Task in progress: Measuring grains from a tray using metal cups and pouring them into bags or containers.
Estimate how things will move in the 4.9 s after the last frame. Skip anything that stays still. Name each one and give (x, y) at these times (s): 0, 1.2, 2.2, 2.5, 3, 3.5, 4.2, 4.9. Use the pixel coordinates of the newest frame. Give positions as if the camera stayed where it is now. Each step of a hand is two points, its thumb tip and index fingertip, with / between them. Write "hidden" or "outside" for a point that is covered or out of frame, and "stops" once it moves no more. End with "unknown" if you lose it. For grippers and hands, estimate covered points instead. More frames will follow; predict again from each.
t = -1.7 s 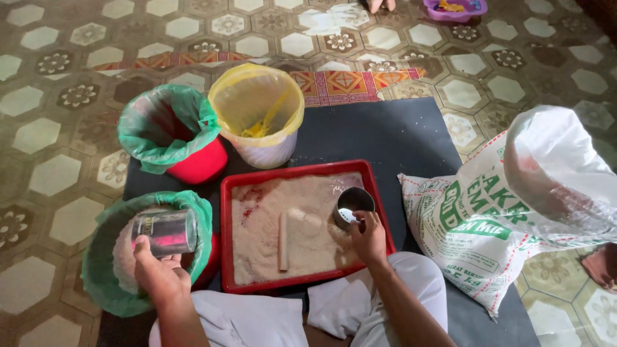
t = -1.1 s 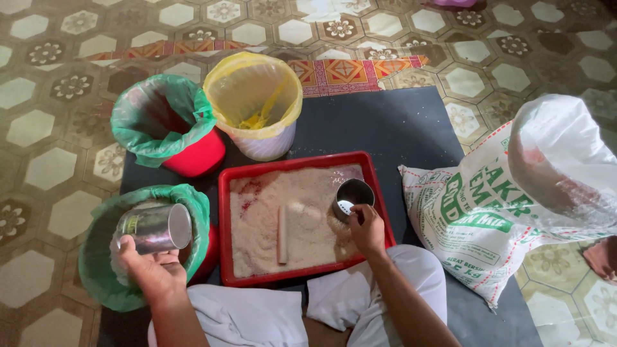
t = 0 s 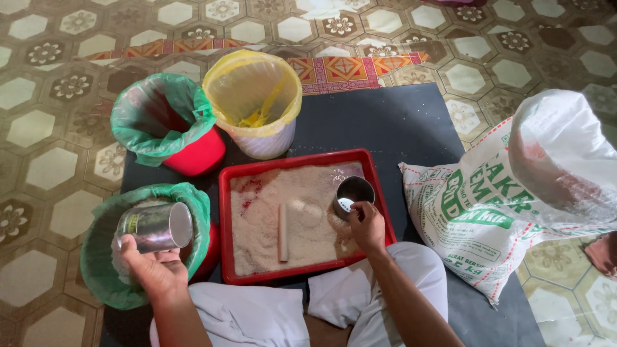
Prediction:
small steel cup: (155, 227) (155, 227) (151, 229) (150, 229) (150, 230) (146, 228) (149, 222) (132, 224)
left hand: (124, 242)/(139, 219) (122, 243)/(139, 221) (117, 246)/(134, 221) (116, 246)/(132, 222) (113, 247)/(132, 223) (106, 235)/(125, 228) (106, 230)/(125, 224) (89, 240)/(115, 231)

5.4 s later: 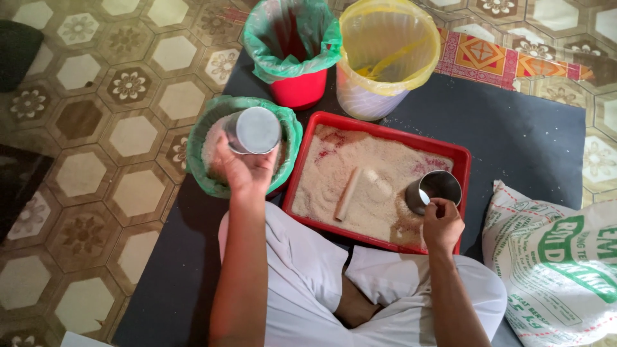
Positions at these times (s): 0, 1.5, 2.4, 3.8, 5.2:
small steel cup: (253, 131) (239, 128) (386, 193) (381, 211) (381, 211)
green-lined red bucket of grain: (244, 148) (244, 148) (244, 148) (246, 154) (552, 164)
left hand: (221, 130)/(237, 132) (205, 125)/(228, 129) (389, 210)/(381, 192) (197, 186)/(175, 171) (525, 121)/(522, 102)
right hand: (434, 207)/(431, 203) (432, 207)/(430, 203) (436, 206)/(435, 200) (293, 187)/(285, 179) (562, 204)/(553, 187)

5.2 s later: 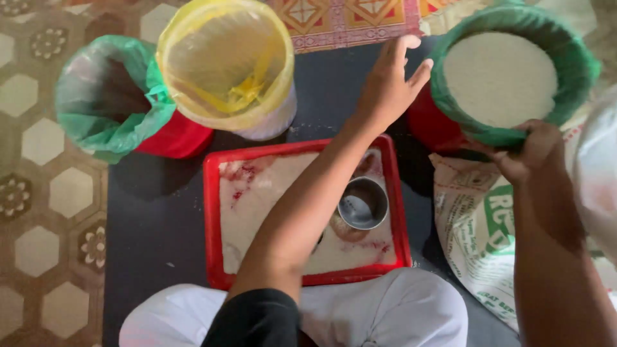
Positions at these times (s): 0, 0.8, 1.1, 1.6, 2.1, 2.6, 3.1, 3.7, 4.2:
large steel cup: (362, 204) (362, 204) (362, 204) (362, 204) (362, 204) (362, 204) (362, 204) (367, 205) (378, 176)
green-lined red bucket of grain: (496, 85) (452, 88) stops
empty green-lined red bucket: (127, 100) (117, 167) (107, 202) (124, 185) (161, 181) (163, 183) (152, 181) (138, 193) (144, 200)
left hand: (428, 65)/(414, 43) (129, 221)/(130, 202) (162, 227)/(129, 218) (173, 229)/(167, 227) (90, 218)/(79, 205) (77, 221)/(74, 210) (85, 242)/(98, 242) (153, 255)/(128, 245) (286, 251)/(261, 226)
right hand: (520, 132)/(510, 106) (435, 198)/(455, 183) (417, 219)/(425, 204) (174, 183)/(193, 183) (164, 153)/(187, 149) (201, 165)/(207, 171) (192, 201)/(195, 202) (369, 196)/(377, 186) (383, 191)/(401, 184)

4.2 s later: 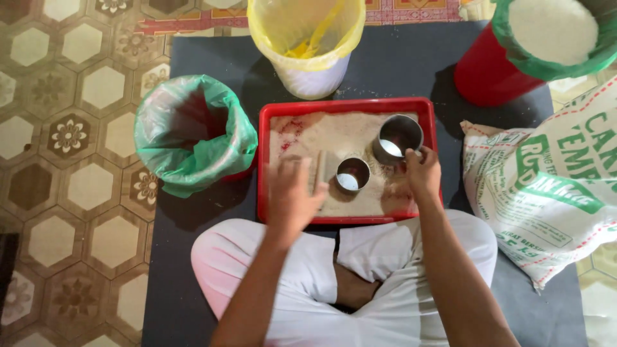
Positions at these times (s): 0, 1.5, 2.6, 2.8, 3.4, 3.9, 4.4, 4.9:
small steel cup: (352, 175) (414, 173) (354, 187) (329, 186) (371, 171) (410, 128) (440, 147) (423, 170)
left hand: (325, 182)/(309, 155) (336, 146)/(331, 121) (313, 180)/(313, 180) (319, 179)/(319, 179) (292, 158)/(308, 155) (328, 142)/(320, 138) (362, 154)/(358, 142) (372, 136)/(380, 127)
right hand: (404, 149)/(416, 149) (394, 187)/(440, 165) (333, 200)/(364, 179) (313, 197)/(338, 175) (381, 177)/(385, 182) (409, 153)/(418, 116) (422, 173)/(469, 143) (415, 185)/(447, 168)

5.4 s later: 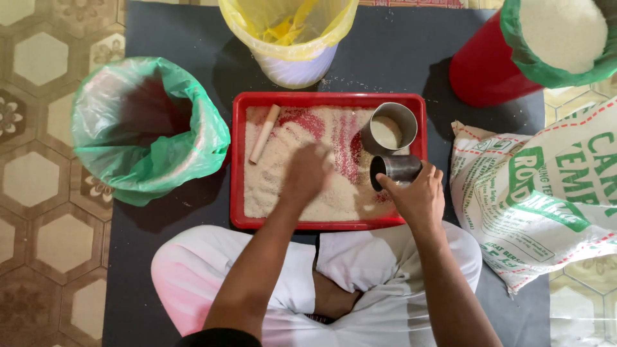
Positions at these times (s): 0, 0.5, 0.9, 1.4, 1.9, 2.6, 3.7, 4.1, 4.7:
small steel cup: (396, 172) (386, 185) (340, 189) (328, 169) (415, 138) (428, 136) (424, 165) (398, 166) (383, 167)
left hand: (332, 162)/(328, 153) (310, 168)/(304, 161) (297, 179)/(296, 179) (303, 156)/(317, 154) (288, 169)/(290, 164) (89, 219)/(115, 219) (45, 140)/(50, 140) (89, 212)/(108, 200) (335, 178)/(332, 173)
right hand: (375, 178)/(418, 167) (369, 195)/(400, 170) (320, 198)/(349, 175) (330, 168)/(332, 172) (403, 146)/(446, 142) (405, 155)/(453, 131) (407, 188)/(451, 158) (380, 181)/(422, 151) (366, 182)/(399, 145)

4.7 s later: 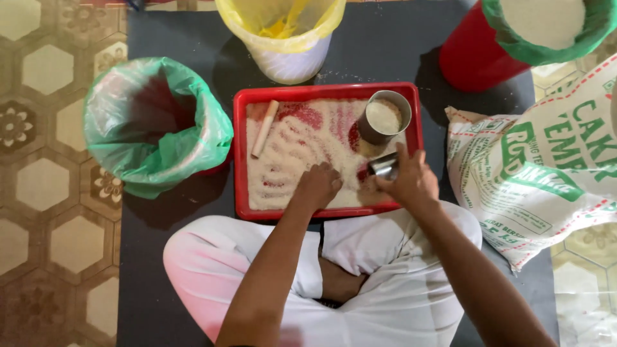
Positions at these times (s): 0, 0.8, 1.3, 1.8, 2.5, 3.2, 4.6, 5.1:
small steel cup: (387, 167) (352, 159) (414, 104) (372, 140) (330, 158) (335, 164) (331, 155) (331, 155)
large steel cup: (385, 117) (385, 117) (385, 117) (385, 117) (384, 134) (387, 153) (388, 141) (382, 142)
left hand: (341, 180)/(338, 176) (312, 137)/(324, 142) (313, 167)/(309, 166) (364, 165)/(324, 116) (338, 174)/(335, 136) (349, 175)/(330, 131) (306, 169)/(294, 160) (301, 175)/(286, 166)
right hand: (372, 181)/(400, 146) (353, 161)/(361, 166) (400, 129)/(436, 87) (355, 156)/(401, 115) (389, 142)/(397, 154) (391, 165)/(394, 166) (397, 142)/(397, 149) (370, 149)/(416, 129)

